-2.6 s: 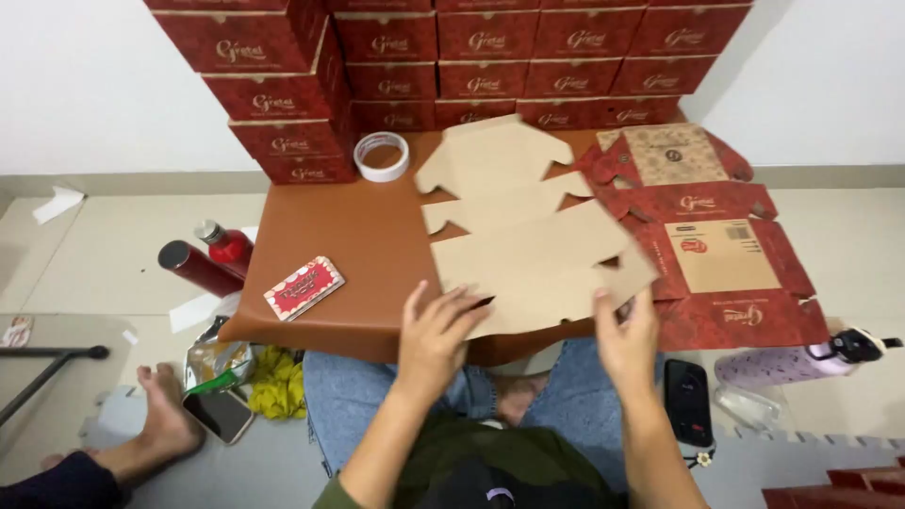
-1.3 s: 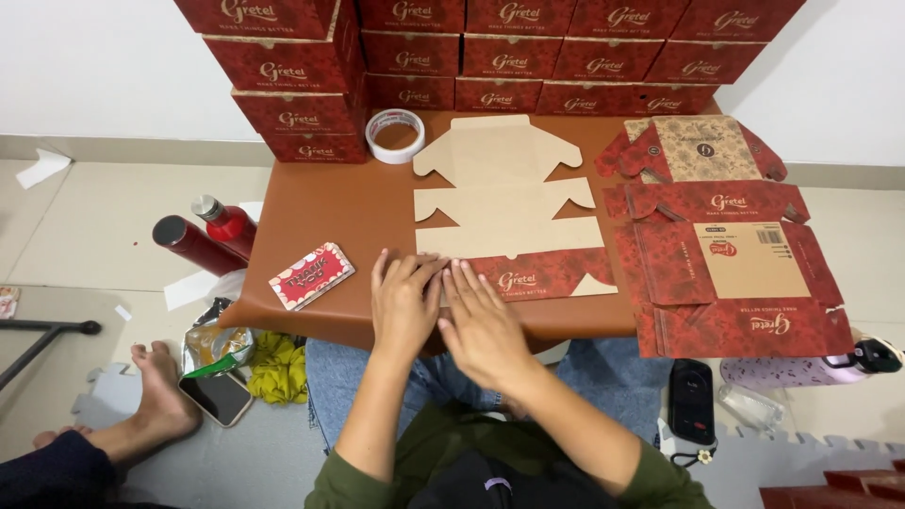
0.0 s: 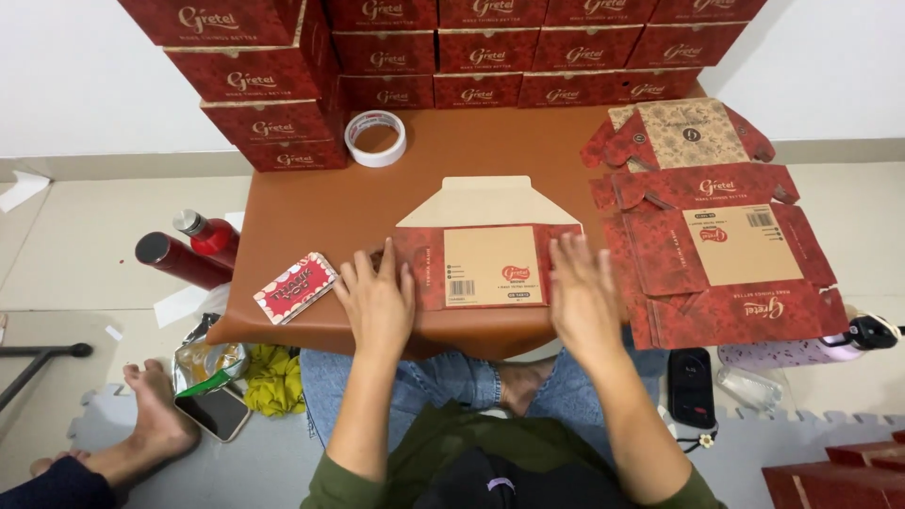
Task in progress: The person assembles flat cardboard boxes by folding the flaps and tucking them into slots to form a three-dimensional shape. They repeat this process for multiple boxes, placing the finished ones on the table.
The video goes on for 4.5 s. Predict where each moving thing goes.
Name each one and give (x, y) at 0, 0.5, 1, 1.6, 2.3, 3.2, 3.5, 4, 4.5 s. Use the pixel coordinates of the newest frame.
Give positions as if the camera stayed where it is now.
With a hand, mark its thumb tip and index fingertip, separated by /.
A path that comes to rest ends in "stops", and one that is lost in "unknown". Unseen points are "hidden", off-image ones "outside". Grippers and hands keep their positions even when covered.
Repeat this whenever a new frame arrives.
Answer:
red and tan cardboard box: (489, 254) (492, 254) (491, 256) (489, 254) (481, 254) (518, 252) (480, 263) stops
left hand: (405, 267)/(389, 246) (403, 269)/(389, 244) (468, 313)/(433, 273) (494, 275)/(480, 232) (509, 288)/(506, 244) (452, 273)/(448, 257) (439, 299)/(429, 256) (445, 293)/(434, 255) (443, 293)/(433, 255)
right hand: (555, 277)/(553, 245) (421, 290)/(414, 246) (548, 266)/(557, 232) (520, 326)/(558, 285) (507, 232)/(524, 199) (628, 250)/(631, 232) (532, 262)/(539, 226) (472, 238)/(486, 202) (475, 234)/(501, 189)

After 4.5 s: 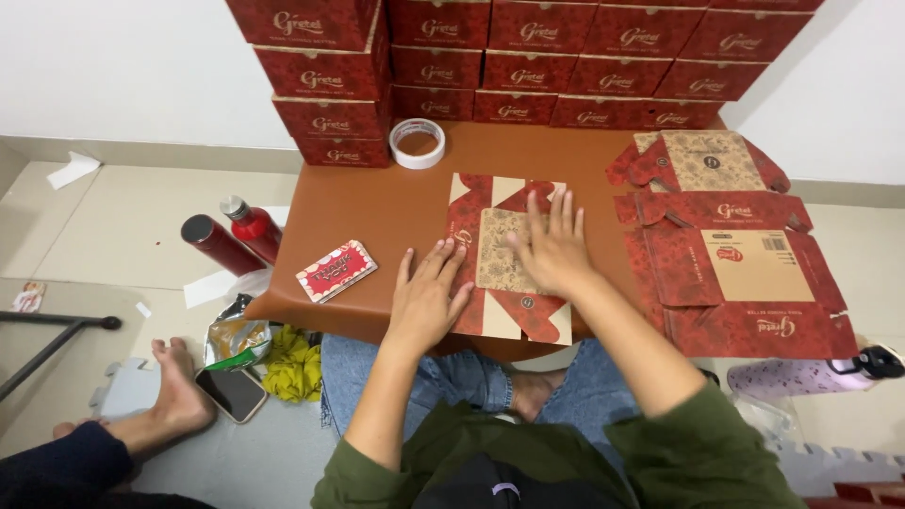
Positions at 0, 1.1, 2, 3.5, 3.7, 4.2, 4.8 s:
red and tan cardboard box: (508, 257) (522, 254) (532, 198) (532, 210) (529, 211) stops
left hand: (473, 286)/(465, 251) (506, 326)/(505, 312) (495, 255)/(501, 254) (504, 294)/(498, 289) (501, 291)/(489, 281) (507, 289)/(489, 274) (503, 295)/(462, 273)
right hand: (507, 233)/(532, 196) (605, 218)/(607, 216) (598, 263)/(578, 254) (569, 304)/(575, 292) (566, 307)/(590, 279) (569, 303)/(557, 269) (567, 255)/(555, 219)

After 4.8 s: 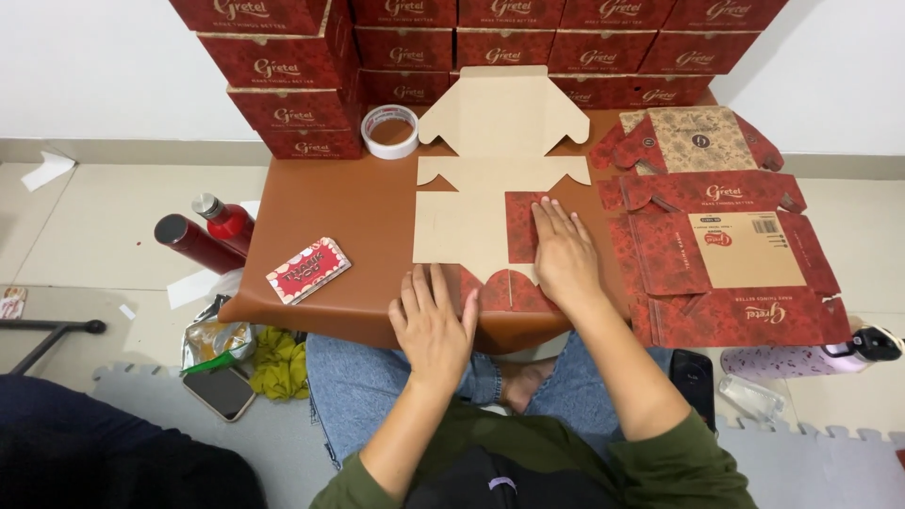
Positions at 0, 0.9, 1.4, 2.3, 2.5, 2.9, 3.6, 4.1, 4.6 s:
red and tan cardboard box: (501, 202) (504, 216) (500, 247) stops
left hand: (479, 292)/(436, 270) (482, 244)/(480, 221) (477, 275)/(472, 241) (470, 246)/(472, 215) (470, 246)/(472, 216) (468, 246)/(470, 214) (470, 246)/(472, 217) (469, 246)/(471, 217) (467, 238)/(454, 216)
right hand: (548, 246)/(535, 208) (542, 271)/(531, 232) (537, 285)/(523, 249) (546, 234)/(573, 200) (550, 234)/(589, 196) (569, 215)/(591, 186) (580, 233)/(593, 200) (554, 207)/(560, 179) (533, 219)/(532, 201)

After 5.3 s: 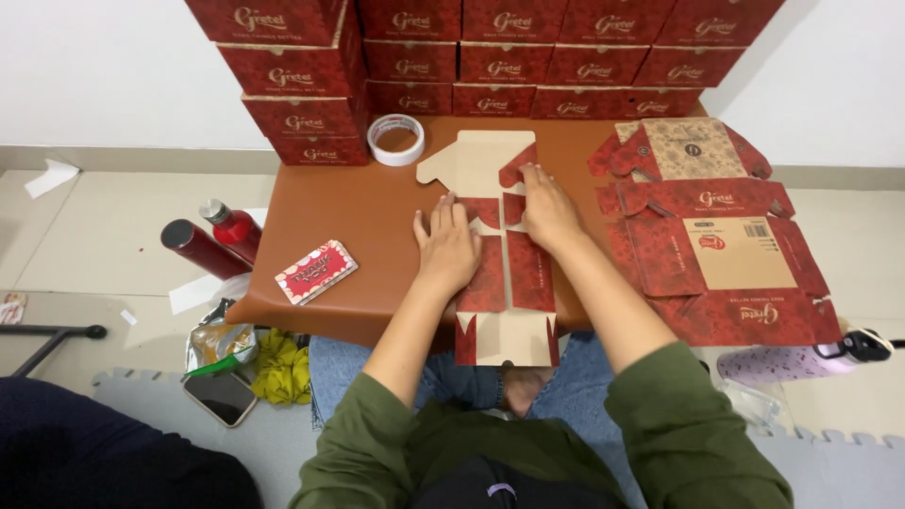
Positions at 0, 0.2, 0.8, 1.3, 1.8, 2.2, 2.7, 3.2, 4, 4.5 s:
red and tan cardboard box: (505, 246) (501, 246) (498, 248) (501, 251) (501, 255) (497, 254) (497, 242) (483, 240) (522, 223) (494, 231)
left hand: (475, 235)/(466, 217) (475, 233)/(463, 214) (471, 195)/(478, 181) (476, 176)/(484, 153) (424, 227)/(405, 201) (400, 254)/(380, 227) (530, 288)/(530, 282) (539, 286)/(533, 290) (496, 299)/(498, 278) (481, 332)/(474, 326)
right hand: (536, 213)/(525, 172) (534, 185)/(521, 158) (531, 182)/(520, 160) (536, 176)/(521, 155) (635, 306)/(628, 244) (615, 316)/(611, 308) (584, 293)/(581, 290) (588, 296)/(563, 292) (557, 323)/(550, 316) (512, 295)/(513, 293)

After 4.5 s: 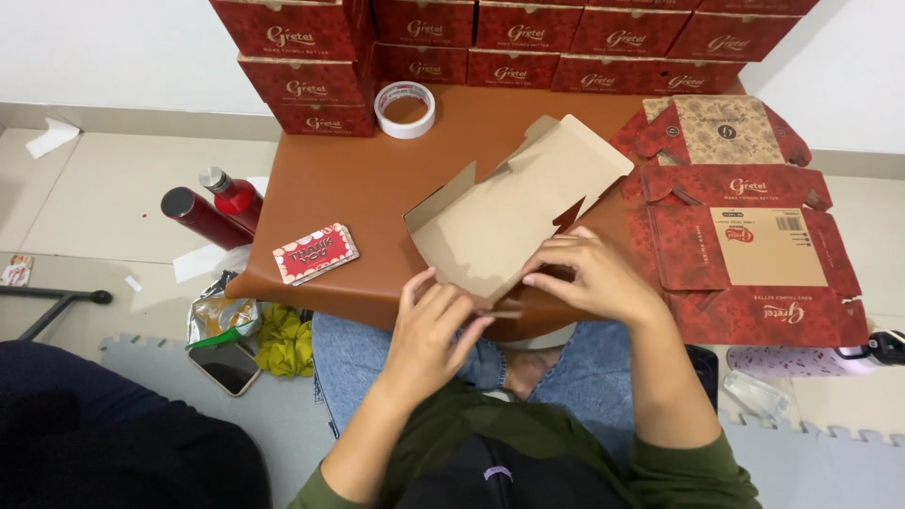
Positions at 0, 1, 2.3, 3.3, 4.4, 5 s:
red and tan cardboard box: (509, 212) (514, 204) (528, 224) (529, 220) (525, 207) (524, 208)
red thank-you card: (315, 253) (315, 253) (315, 253) (315, 253) (312, 249) (375, 231)
left hand: (490, 320)/(483, 313) (495, 277)/(490, 272) (484, 276)/(481, 248) (505, 256)/(511, 256) (318, 268)/(320, 253) (364, 256)/(365, 253)
right hand: (525, 281)/(526, 279) (586, 227)/(590, 194) (627, 237)/(593, 210) (538, 291)/(534, 287) (495, 285)/(492, 261) (500, 277)/(506, 245)

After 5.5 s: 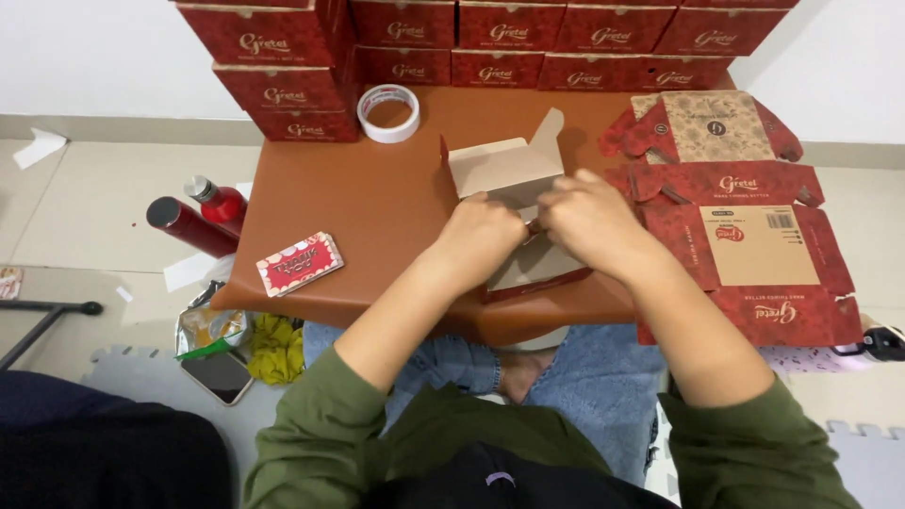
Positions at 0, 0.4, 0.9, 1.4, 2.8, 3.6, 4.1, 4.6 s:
red and tan cardboard box: (516, 212) (516, 212) (516, 202) (532, 220) (526, 229) (523, 226) (515, 227) (383, 191)
left hand: (508, 226)/(510, 238) (508, 246)/(501, 243) (432, 153)/(431, 121) (470, 227)/(457, 186) (491, 279)/(490, 264) (480, 274)/(478, 274) (474, 280)/(472, 278) (329, 289)/(261, 216)
right hand: (542, 230)/(551, 238) (545, 239)/(545, 237) (582, 102)/(579, 78) (599, 208)/(606, 165) (589, 267)/(587, 247) (585, 257)/(580, 254) (574, 266)/(569, 255) (433, 230)/(428, 227)

